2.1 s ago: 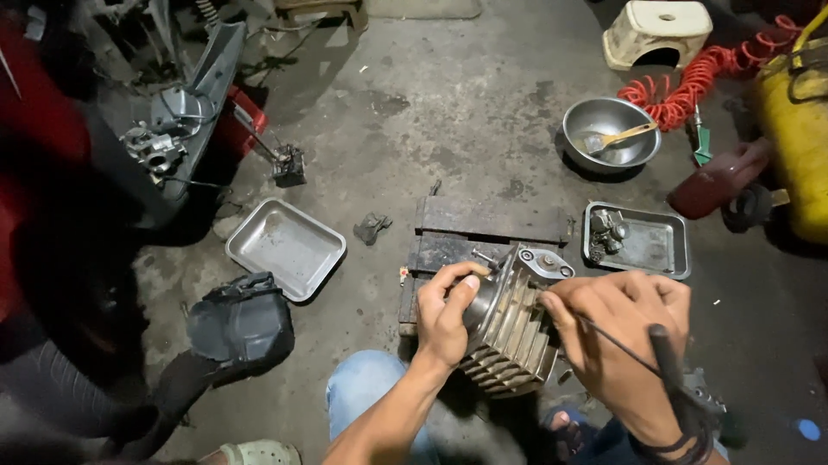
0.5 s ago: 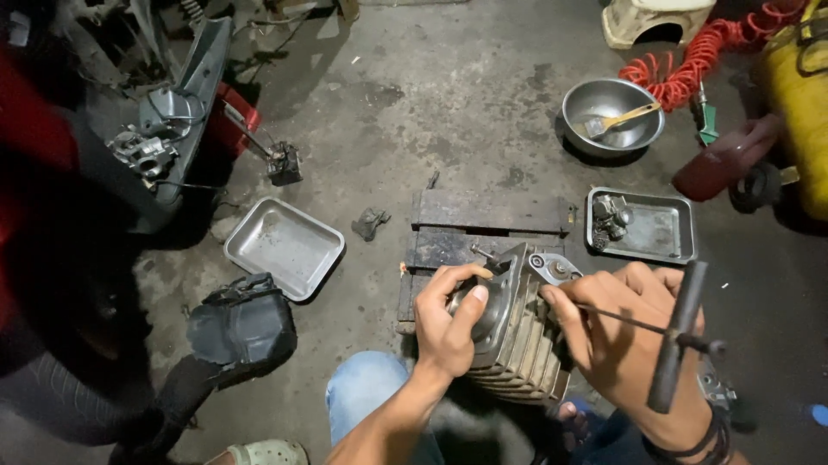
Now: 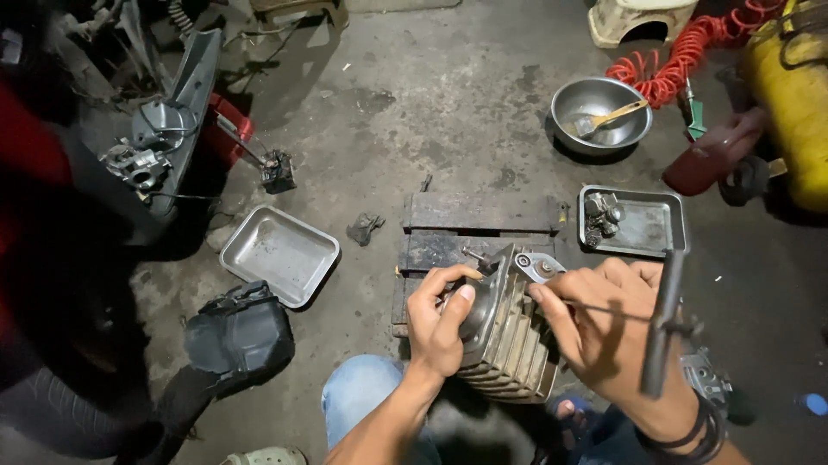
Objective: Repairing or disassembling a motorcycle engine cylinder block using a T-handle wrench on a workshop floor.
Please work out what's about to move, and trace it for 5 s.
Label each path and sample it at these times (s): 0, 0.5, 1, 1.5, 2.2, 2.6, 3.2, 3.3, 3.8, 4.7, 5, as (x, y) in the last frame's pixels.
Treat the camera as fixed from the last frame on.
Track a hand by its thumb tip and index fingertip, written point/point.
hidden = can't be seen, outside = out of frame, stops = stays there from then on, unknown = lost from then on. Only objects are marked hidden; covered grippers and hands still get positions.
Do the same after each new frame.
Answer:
T-handle wrench: (624, 314) (636, 305) (640, 300) (652, 294) (626, 304) (629, 297) (621, 302) (624, 297) (755, 297) (636, 351) (638, 343)
right hand: (545, 281)/(551, 290) (550, 289)/(555, 297) (550, 283)/(556, 291) (547, 282)/(553, 290) (543, 293)/(548, 293) (558, 288)/(562, 289) (549, 291)/(554, 299) (551, 288)/(555, 300) (647, 273)/(625, 286) (542, 301)/(547, 309) (546, 299)/(554, 308)

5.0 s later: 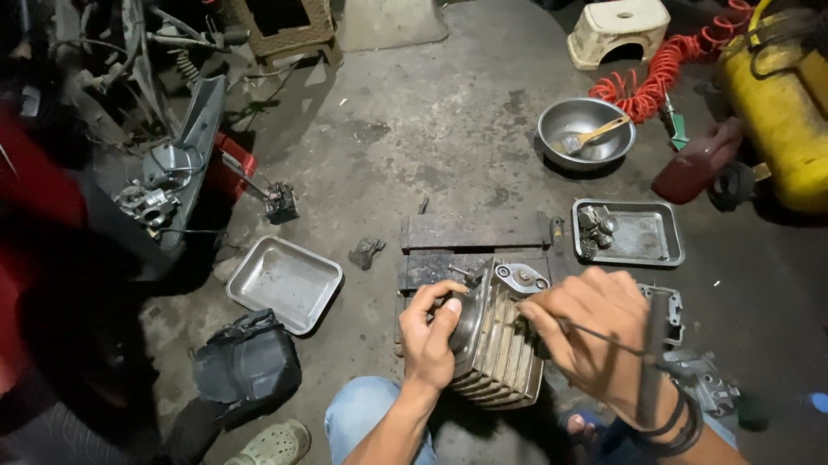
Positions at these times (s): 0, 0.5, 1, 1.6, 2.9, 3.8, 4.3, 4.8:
finned metal engine cylinder block: (498, 336) (496, 335) (503, 340) (492, 338) (497, 333) (456, 319) (458, 320) (467, 308)
T-handle wrench: (611, 341) (584, 340) (598, 316) (615, 339) (607, 315) (587, 345) (572, 352) (576, 344)
left hand: (453, 310)/(464, 292) (455, 311)/(465, 292) (459, 313)/(468, 295) (445, 308)/(462, 293) (451, 309)/(461, 292) (412, 287)/(440, 283) (422, 283)/(451, 283) (437, 282)/(468, 283)
right hand: (524, 304)/(533, 313) (520, 303)/(528, 311) (526, 299)/(534, 306) (531, 307)/(533, 314) (542, 304)/(548, 311) (545, 289)/(542, 269) (531, 298)/(540, 276) (533, 297)/(539, 274)

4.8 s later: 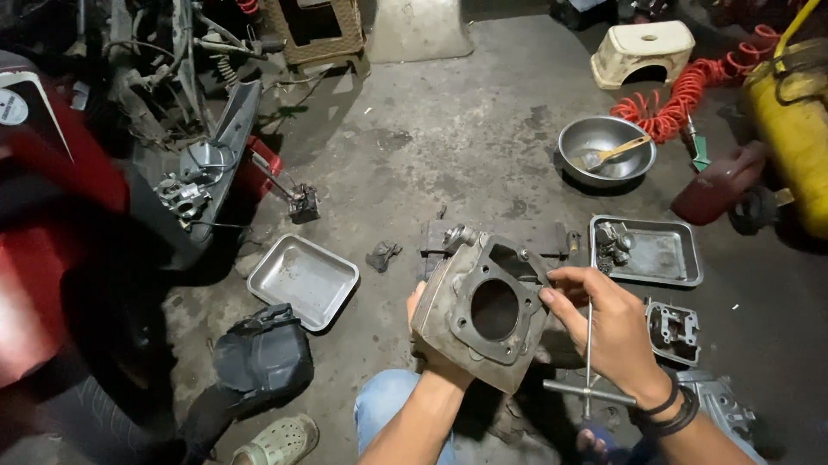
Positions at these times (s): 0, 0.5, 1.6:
finned metal engine cylinder block: (481, 307) (496, 317) (521, 290)
T-handle wrench: (589, 346) (623, 352) (613, 341)
thin dark cylinder gasket: (502, 305) (515, 315) hidden
left hand: (453, 280)/(484, 284) (466, 284)/(499, 290) (516, 326)/(480, 274)
right hand: (548, 298)/(554, 276) (569, 295)/(546, 283) (558, 308)/(560, 262)

